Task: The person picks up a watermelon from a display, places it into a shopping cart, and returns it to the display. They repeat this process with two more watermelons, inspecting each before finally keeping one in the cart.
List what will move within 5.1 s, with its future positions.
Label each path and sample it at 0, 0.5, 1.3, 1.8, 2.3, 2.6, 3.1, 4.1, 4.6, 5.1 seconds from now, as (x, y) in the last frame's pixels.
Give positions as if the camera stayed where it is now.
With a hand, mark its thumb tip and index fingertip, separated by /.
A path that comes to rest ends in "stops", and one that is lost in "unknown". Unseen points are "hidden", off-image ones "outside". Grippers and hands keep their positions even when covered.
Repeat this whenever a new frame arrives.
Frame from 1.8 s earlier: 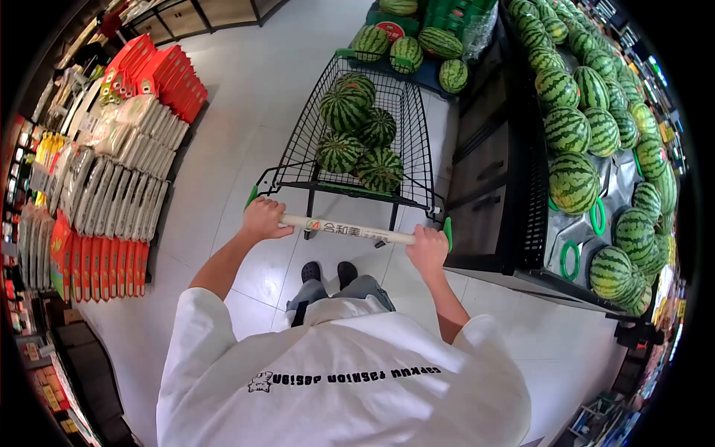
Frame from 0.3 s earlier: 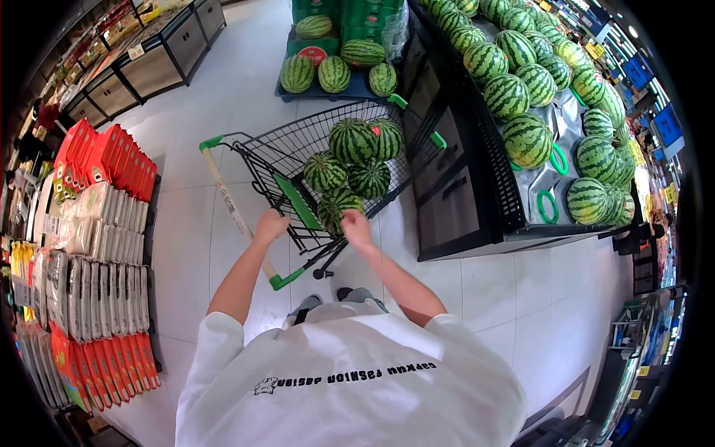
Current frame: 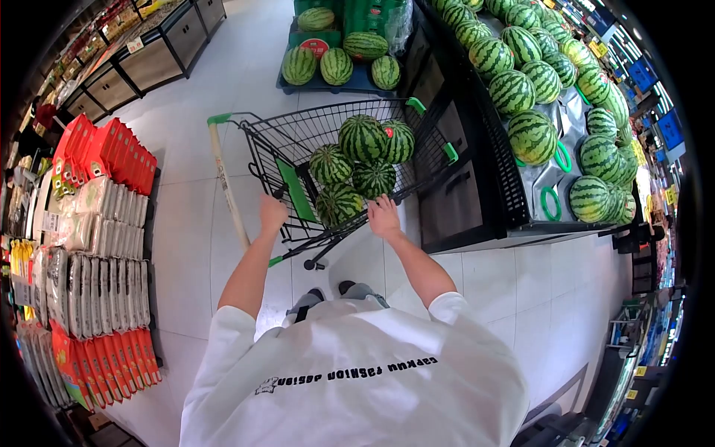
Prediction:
black wire shopping cart with green trim: (333, 173) (332, 176) (358, 162) (357, 145) (349, 120) (345, 108) (345, 93) (331, 83) (315, 83) (312, 81)
left hand: (278, 205)/(265, 198) (260, 193)/(253, 182) (257, 173)/(254, 169) (261, 160)/(258, 156) (260, 119)/(257, 118) (262, 100)/(259, 100) (267, 87)/(265, 88) (283, 96)/(278, 99) (285, 96)/(281, 102) (302, 86)/(295, 92)
right hand: (370, 210)/(370, 202) (367, 224)/(363, 208) (418, 194)/(422, 198) (417, 184)/(427, 186) (408, 161)/(421, 166) (402, 146)/(409, 155) (401, 129)/(404, 136) (382, 88)/(382, 93) (365, 71)/(371, 72) (354, 59)/(358, 60)

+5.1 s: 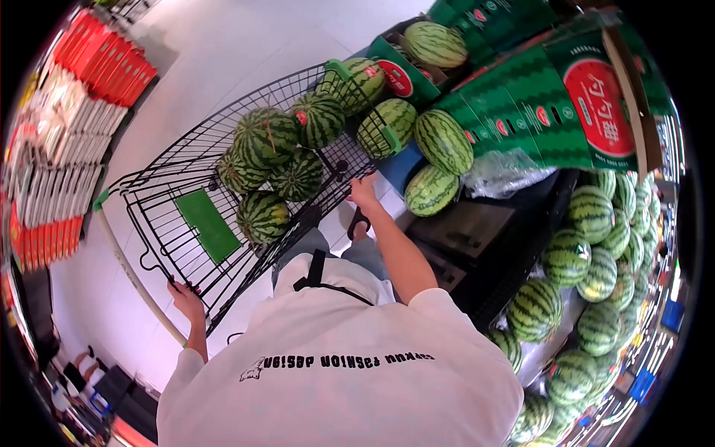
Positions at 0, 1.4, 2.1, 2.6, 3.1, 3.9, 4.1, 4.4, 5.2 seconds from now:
round watermelon with long dried stem: (266, 137) (273, 144) (304, 198) (452, 256) (567, 351) (547, 354) (544, 349) (542, 344) (550, 339)
left hand: (177, 282)/(174, 275) (230, 130)/(241, 131) (259, 158)/(282, 152) (456, 227)/(476, 229) (603, 334)/(595, 345) (576, 334)/(564, 348) (573, 330)/(561, 343) (571, 325)/(559, 338) (577, 325)/(565, 333)
right hand: (353, 178)/(366, 172) (294, 117)/(285, 124) (348, 164)/(329, 168) (525, 275)/(506, 272) (581, 381)/(583, 371) (554, 381)/(558, 368) (551, 376)/(555, 362) (549, 370)/(553, 356) (551, 368)/(551, 350)

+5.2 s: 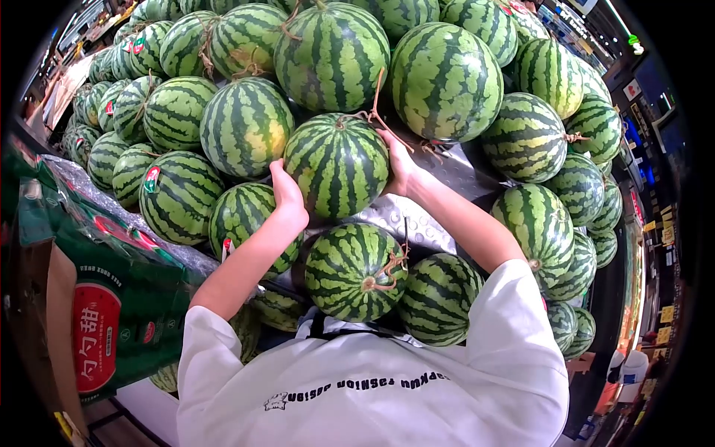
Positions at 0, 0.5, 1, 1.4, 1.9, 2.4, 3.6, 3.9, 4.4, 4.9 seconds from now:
round watermelon with red and green sticker: (288, 434) (288, 434) (288, 434) (288, 434) (288, 434) (288, 434) (288, 434) (288, 434) (299, 433) outside
left hand: (284, 156)/(313, 152) (281, 158)/(291, 156) (286, 288)/(281, 278) (304, 413)/(301, 410) (343, 444)/outside (358, 434)/(352, 432) outside/(326, 446) outside/(317, 443) (300, 445)/(300, 437) outside
right hand: (380, 127)/(353, 140) (386, 138)/(372, 145) (367, 199)/(362, 191) (259, 374)/(251, 385) (297, 391)/(294, 396) (333, 444)/outside (333, 439)/(332, 436) (289, 418)/(292, 414) (286, 418)/(291, 421) (280, 430)/(287, 433)

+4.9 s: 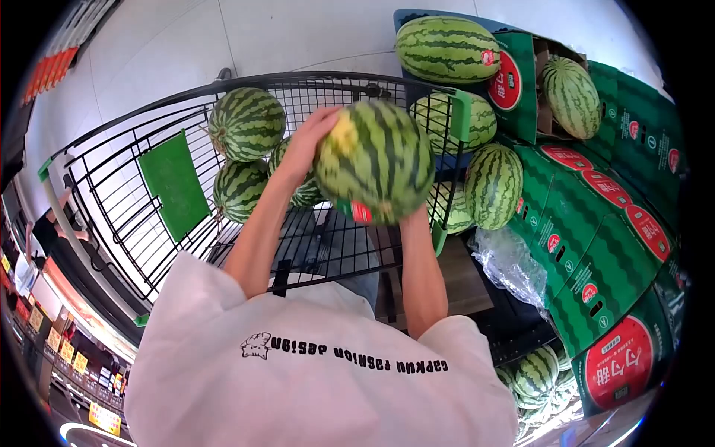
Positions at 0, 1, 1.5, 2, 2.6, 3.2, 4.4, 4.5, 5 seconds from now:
round watermelon with red and green sticker: (373, 162) (418, 391) outside outside outside outside (403, 441) (403, 444) outside
left hand: (331, 113)/(345, 112) (412, 335)/(436, 327) (489, 443)/(494, 433) outside outside (420, 443)/(406, 443) (425, 435)/(410, 430) (428, 443)/(411, 434) outside/(414, 442)
right hand: (425, 160)/(406, 145) (460, 370)/(446, 359) outside/(472, 438) outside outside outside outside/(385, 445) outside/(384, 444) outside/(387, 443)

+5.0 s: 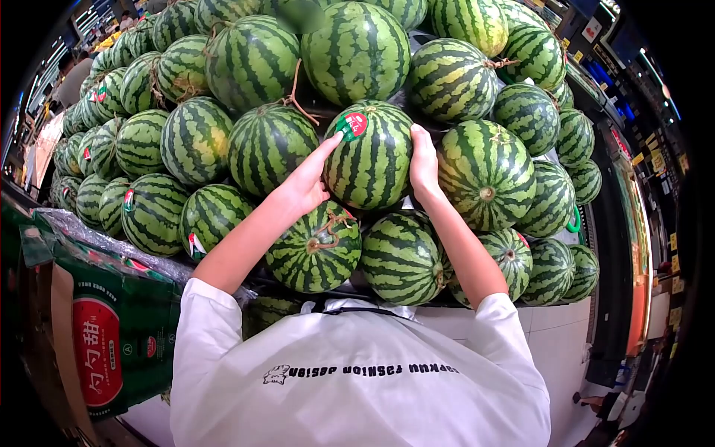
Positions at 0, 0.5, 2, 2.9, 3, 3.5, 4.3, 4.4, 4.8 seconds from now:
round watermelon with red and green sticker: (369, 154) (372, 155) (368, 237) hidden hidden hidden hidden hidden hidden
left hand: (344, 131)/(351, 150) (345, 138)/(352, 147) (342, 430)/(339, 427) (475, 431)/(478, 433) (475, 427)/(478, 427) (478, 426)/(484, 420) (488, 419)/(493, 416) (488, 420)/(493, 417) (489, 427)/(494, 425)
right hand: (416, 127)/(413, 125) (419, 140)/(425, 121) (327, 415)/(320, 416) (341, 422)/(338, 421) (342, 422)/(339, 421) (356, 415)/(346, 417) (375, 406)/(357, 408) (376, 404)/(358, 403) (389, 397)/(373, 397)

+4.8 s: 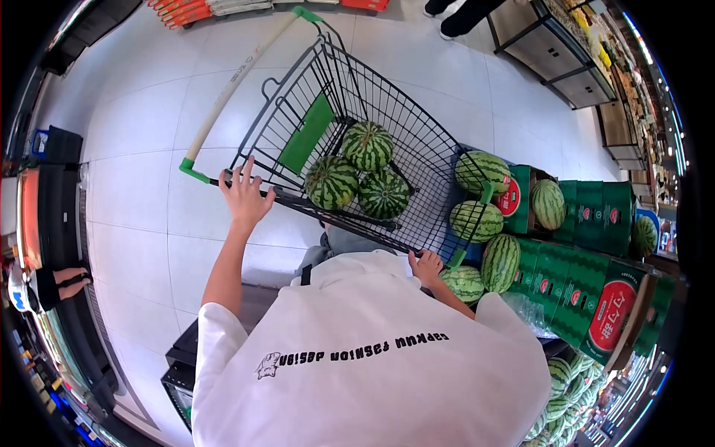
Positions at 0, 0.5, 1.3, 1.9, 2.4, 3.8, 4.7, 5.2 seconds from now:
black wire shopping cart with green trim: (352, 159) (369, 140) (330, 209) (322, 233) (317, 261) (306, 296) (286, 278) (282, 273)
left hand: (269, 187)/(258, 186) (300, 168)/(293, 169) (258, 177)/(252, 177) (251, 188)/(247, 186) (254, 207)/(248, 204) (251, 229)/(244, 223) (233, 216)/(229, 210) (226, 215)/(224, 209)
right hand: (410, 256)/(422, 252) (394, 252)/(402, 253) (316, 292)/(320, 296) (298, 312)/(303, 314) (289, 326)/(292, 329) (271, 344)/(273, 344) (256, 342)/(258, 340) (251, 340)/(253, 339)

